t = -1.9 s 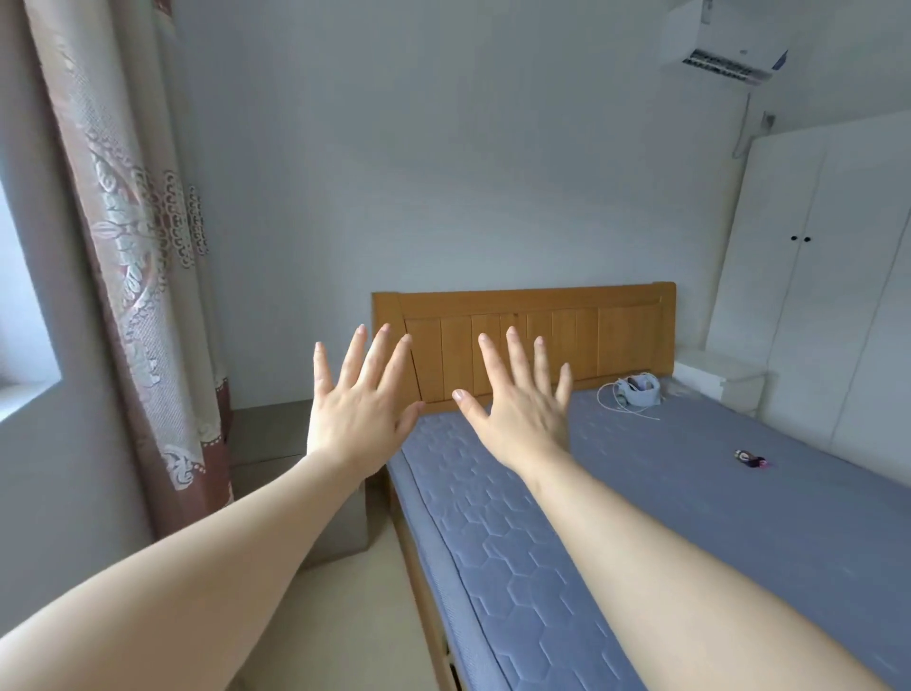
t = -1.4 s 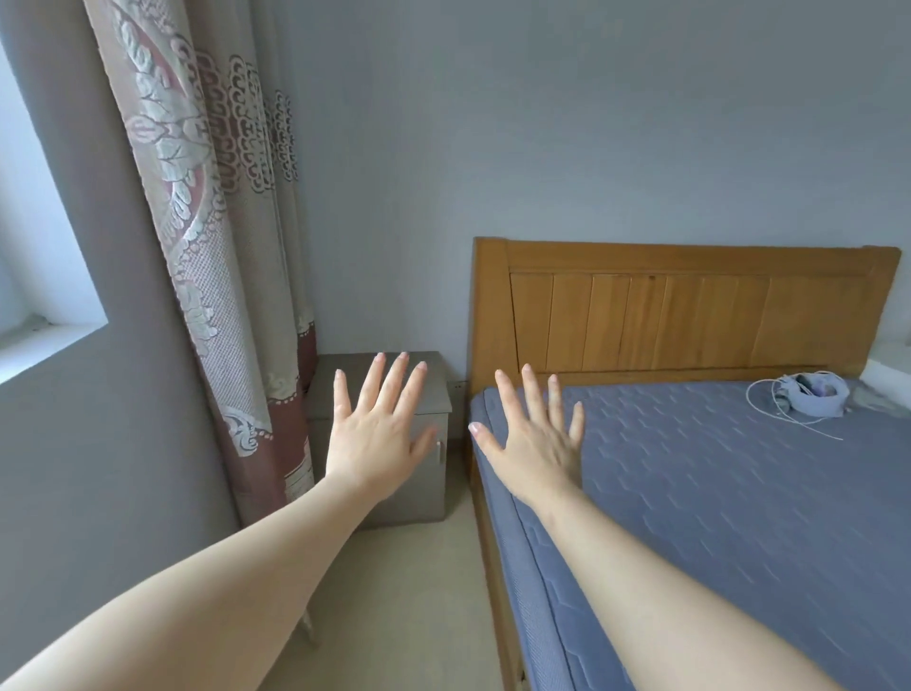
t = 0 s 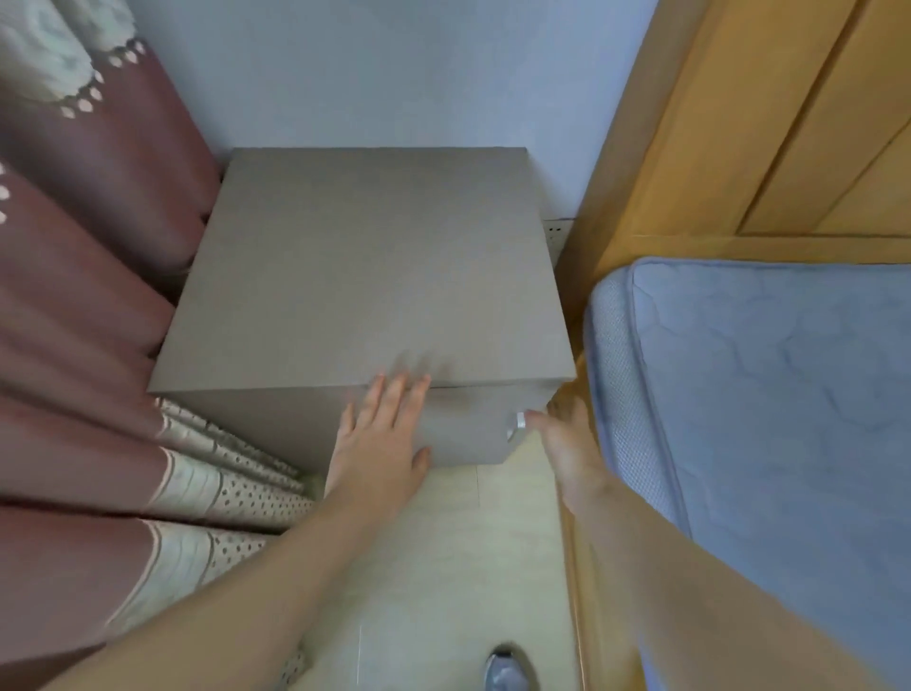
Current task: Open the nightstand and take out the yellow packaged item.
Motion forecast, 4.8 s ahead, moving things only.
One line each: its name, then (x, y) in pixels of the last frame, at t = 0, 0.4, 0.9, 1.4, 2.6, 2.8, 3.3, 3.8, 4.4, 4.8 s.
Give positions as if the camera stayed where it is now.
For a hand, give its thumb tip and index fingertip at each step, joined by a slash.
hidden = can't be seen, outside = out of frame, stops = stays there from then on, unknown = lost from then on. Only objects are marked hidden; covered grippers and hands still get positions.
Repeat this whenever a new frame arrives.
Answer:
grey nightstand door: (325, 427) (378, 426) (392, 470) (333, 548) (278, 480) stops
bunch of yellow and white packets: hidden hidden (402, 396) (402, 396) (402, 396) (402, 396) (402, 396) (389, 388) (394, 419) (406, 427)
left hand: (428, 433)/(419, 358) (443, 462)/(417, 413) (455, 456)/(414, 468) (385, 623)/(358, 605) (345, 508)/(341, 475) (364, 468)/(360, 439) (365, 436)/(354, 410) (372, 402)/(352, 374) (397, 454)/(391, 424) (392, 465)/(385, 422)
right hand: (516, 416)/(545, 387) (537, 424)/(531, 387) (579, 513)/(559, 505) (453, 618)/(427, 625) (408, 504)/(399, 494) (417, 463)/(415, 451) (411, 419)/(413, 397) (389, 396)/(400, 364) (394, 462)/(394, 427) (408, 466)/(404, 426)

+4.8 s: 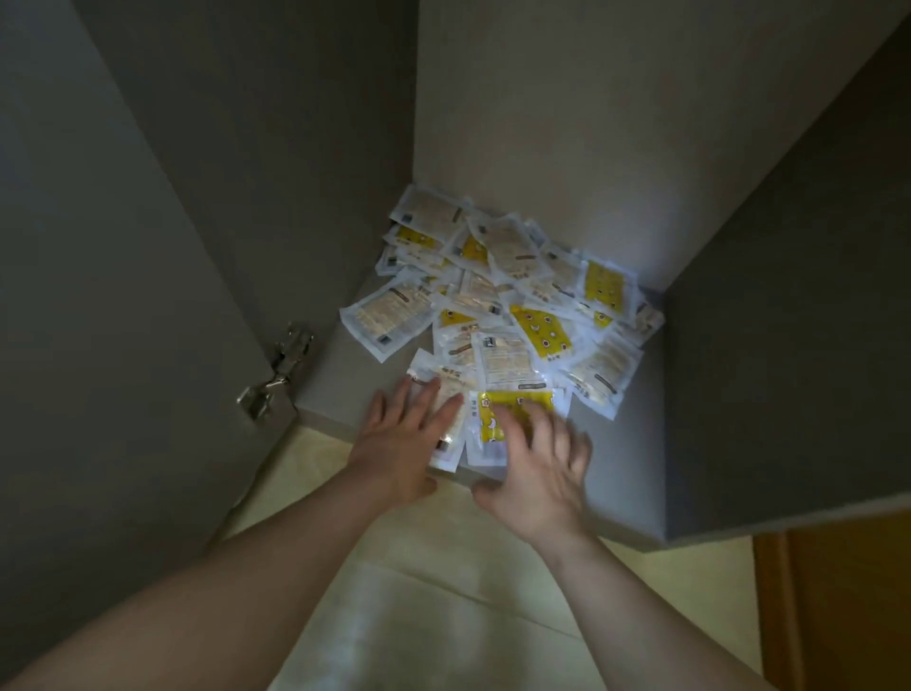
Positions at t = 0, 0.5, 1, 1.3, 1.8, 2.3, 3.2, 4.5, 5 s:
bunch of yellow and white packets: (495, 406) (483, 378) (488, 411) (507, 416) (474, 428) (461, 407) (372, 493) (421, 450) (405, 430)
single yellow and white packet: hidden (425, 332) (445, 384) (447, 404) (441, 479) (411, 567) (393, 590) (510, 363) (510, 363)
left hand: (439, 471)/(458, 380) (413, 311)/(392, 299) (445, 404)/(427, 353) (444, 390)/(425, 329) (453, 437)/(426, 408) (464, 412)/(455, 385) (346, 469)/(349, 462) (403, 412)/(403, 403) (351, 386)/(337, 382)
right hand: (474, 486)/(492, 403) (447, 412)/(488, 335) (455, 429)/(480, 378) (495, 417)/(521, 386) (463, 432)/(491, 395) (464, 418)/(465, 386) (417, 543)/(452, 511) (466, 425)/(458, 423) (428, 433)/(421, 418)

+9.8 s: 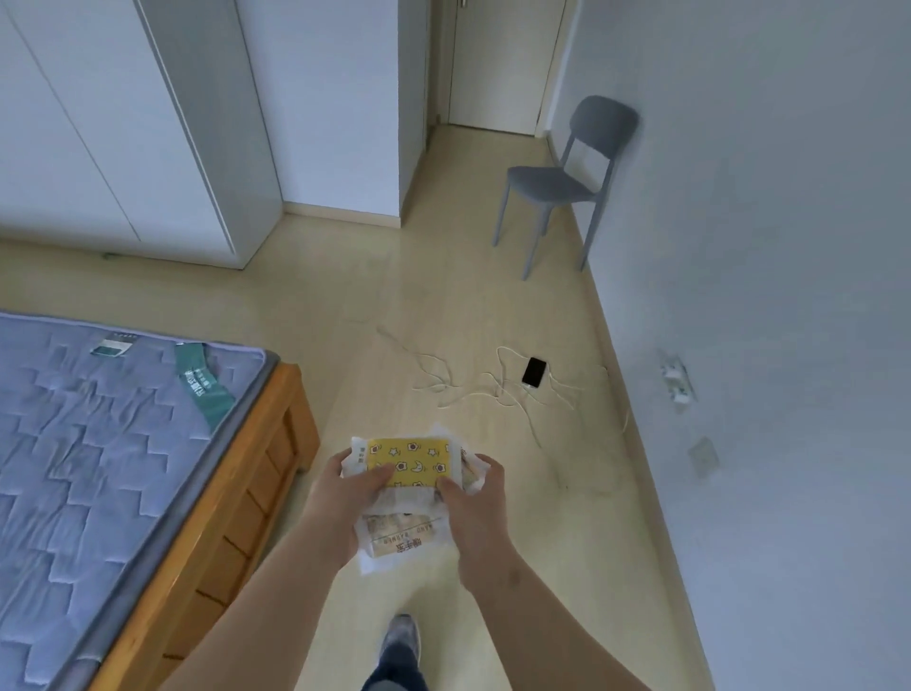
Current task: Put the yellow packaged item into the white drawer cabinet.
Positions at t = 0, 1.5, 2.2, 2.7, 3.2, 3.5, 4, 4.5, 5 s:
bunch of yellow and white packets: (408, 492) (139, 125) outside outside outside outside outside outside outside
left hand: (397, 460)/(369, 442) (123, 117)/(111, 127) outside outside outside outside outside outside outside
right hand: (441, 475)/(458, 447) (145, 110)/(144, 107) outside outside outside outside outside outside outside

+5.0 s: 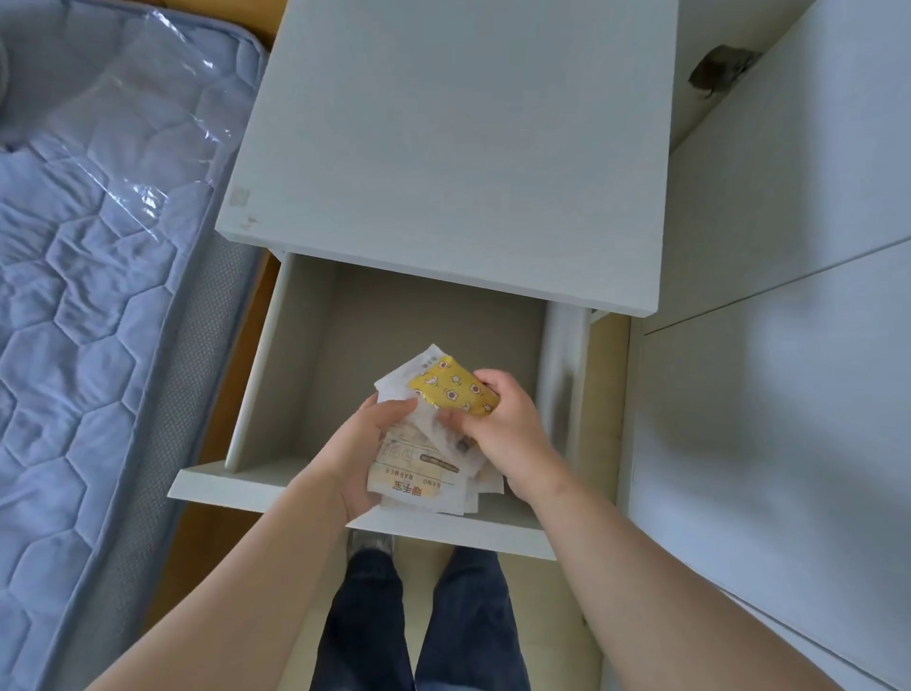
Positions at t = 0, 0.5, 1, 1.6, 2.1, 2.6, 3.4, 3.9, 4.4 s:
bunch of yellow and white packets: (434, 427) (452, 395) (440, 378) (437, 378) (431, 395) (465, 388) (425, 407) (394, 413) (395, 414)
left hand: (420, 407)/(426, 402) (434, 398)/(422, 370) (388, 367)/(377, 346) (410, 372)/(388, 347) (414, 380)/(410, 365) (395, 404)/(428, 386) (396, 389)/(391, 371) (370, 397)/(359, 402) (321, 396)/(322, 376)
right hand: (438, 401)/(462, 371) (483, 377)/(491, 383) (497, 357)/(505, 366) (483, 365)/(486, 370) (463, 380)/(473, 383) (510, 379)/(514, 388) (455, 414)/(455, 414) (400, 408)/(406, 395) (424, 405)/(428, 398)

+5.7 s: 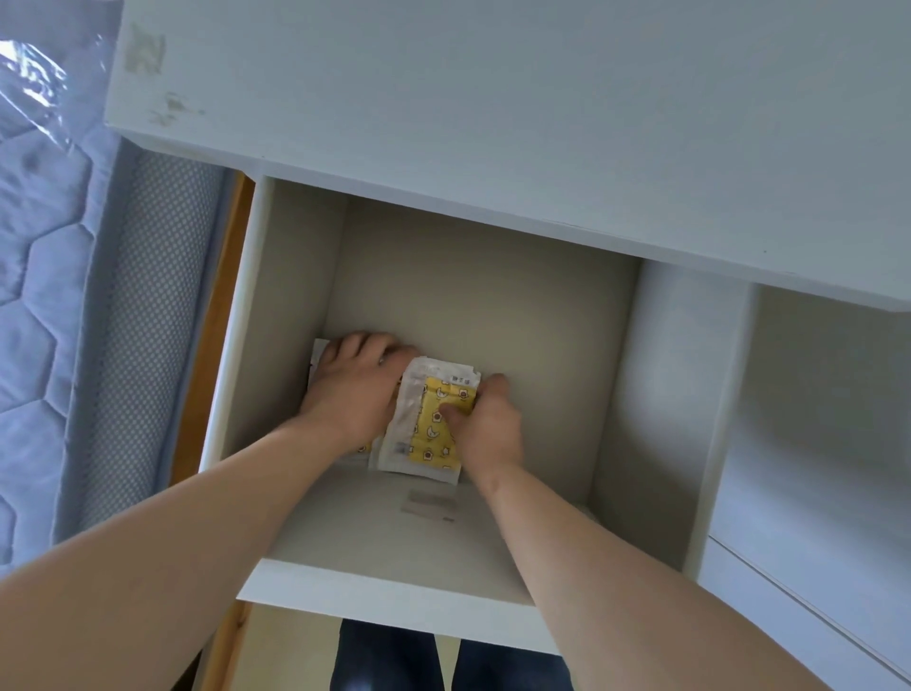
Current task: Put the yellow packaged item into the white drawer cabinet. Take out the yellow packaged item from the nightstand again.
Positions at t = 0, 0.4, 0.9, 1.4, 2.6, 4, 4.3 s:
bunch of yellow and white packets: (416, 413) (410, 415) (400, 431) (400, 431) hidden hidden hidden
left hand: (406, 386)/(421, 340) (378, 391)/(400, 327) (336, 445)/(343, 376) unknown
right hand: (448, 403)/(469, 392) (434, 397)/(468, 395) (429, 461)/(458, 440) outside unknown

